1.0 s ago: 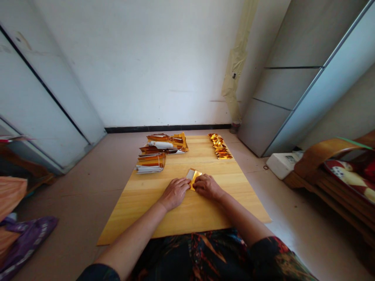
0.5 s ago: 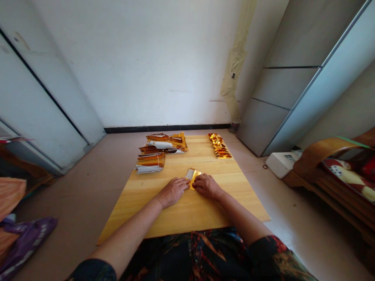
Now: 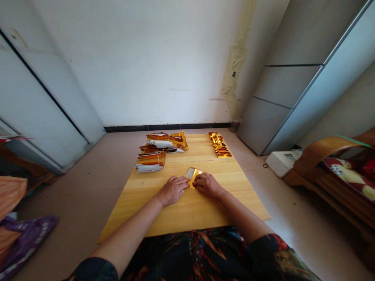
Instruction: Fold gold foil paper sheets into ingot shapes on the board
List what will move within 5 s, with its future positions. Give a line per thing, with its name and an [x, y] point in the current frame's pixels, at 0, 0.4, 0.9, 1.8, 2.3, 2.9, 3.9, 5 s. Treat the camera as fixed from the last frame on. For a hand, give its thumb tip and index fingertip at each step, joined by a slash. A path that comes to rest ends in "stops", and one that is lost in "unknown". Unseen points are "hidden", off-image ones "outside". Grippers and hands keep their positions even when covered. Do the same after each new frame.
left hand: [184, 189]/[190, 187] [189, 186]/[191, 187] [190, 185]/[191, 186] [185, 187]/[190, 187] stops

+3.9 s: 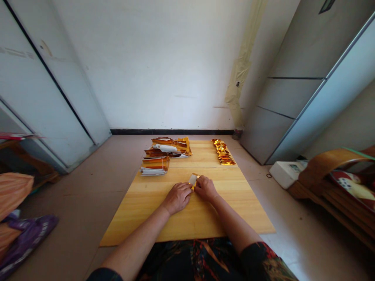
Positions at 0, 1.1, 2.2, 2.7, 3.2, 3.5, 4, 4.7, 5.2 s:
left hand: [189, 195]/[195, 193] [188, 194]/[195, 194] [188, 194]/[195, 194] [190, 194]/[194, 194] [193, 189]/[194, 190] [189, 186]/[192, 188] [190, 188]/[191, 188] [188, 189]/[190, 190] [191, 192]/[192, 191]
right hand: [197, 186]/[197, 188] [200, 186]/[197, 188] [203, 188]/[197, 187] [198, 186]/[197, 186] [195, 184]/[195, 183] [197, 188]/[197, 190] [197, 193]/[196, 191] stops

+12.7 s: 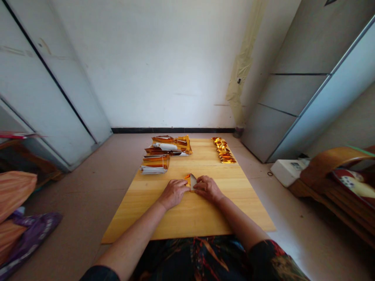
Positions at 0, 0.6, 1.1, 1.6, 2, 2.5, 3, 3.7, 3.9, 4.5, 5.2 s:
right hand: [195, 191]/[193, 188] [194, 194]/[192, 189] [194, 190]/[192, 190] [194, 188]/[193, 192] [195, 189]/[192, 189] [192, 187]/[193, 188] [193, 186]/[193, 188] [193, 186]/[194, 188] [194, 186]/[194, 187] [198, 185]/[196, 178] [195, 186]/[192, 181]

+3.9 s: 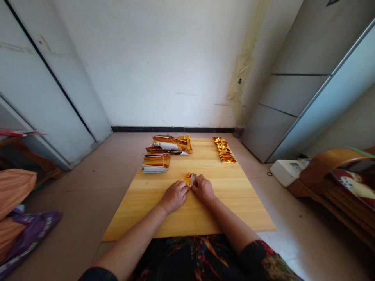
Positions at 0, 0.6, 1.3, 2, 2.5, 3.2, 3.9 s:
right hand: [194, 186]/[194, 186] [198, 185]/[197, 178] [196, 185]/[192, 180] [194, 186]/[193, 184] [196, 184]/[192, 181] [202, 189]/[198, 189] [197, 188]/[198, 191]

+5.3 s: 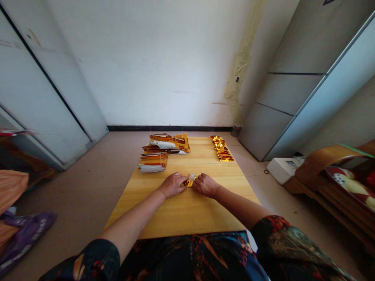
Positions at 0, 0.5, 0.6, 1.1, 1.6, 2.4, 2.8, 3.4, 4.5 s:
left hand: [185, 187]/[188, 183] [183, 187]/[191, 182] [184, 187]/[191, 183] [186, 182]/[187, 185] [185, 179]/[189, 177] [187, 177]/[190, 174] [185, 178]/[190, 173] [183, 178]/[186, 171] [184, 179]/[189, 178]
right hand: [194, 187]/[195, 187] [199, 182]/[199, 184] [199, 182]/[199, 185] [197, 182]/[197, 183] [199, 180]/[199, 181] stops

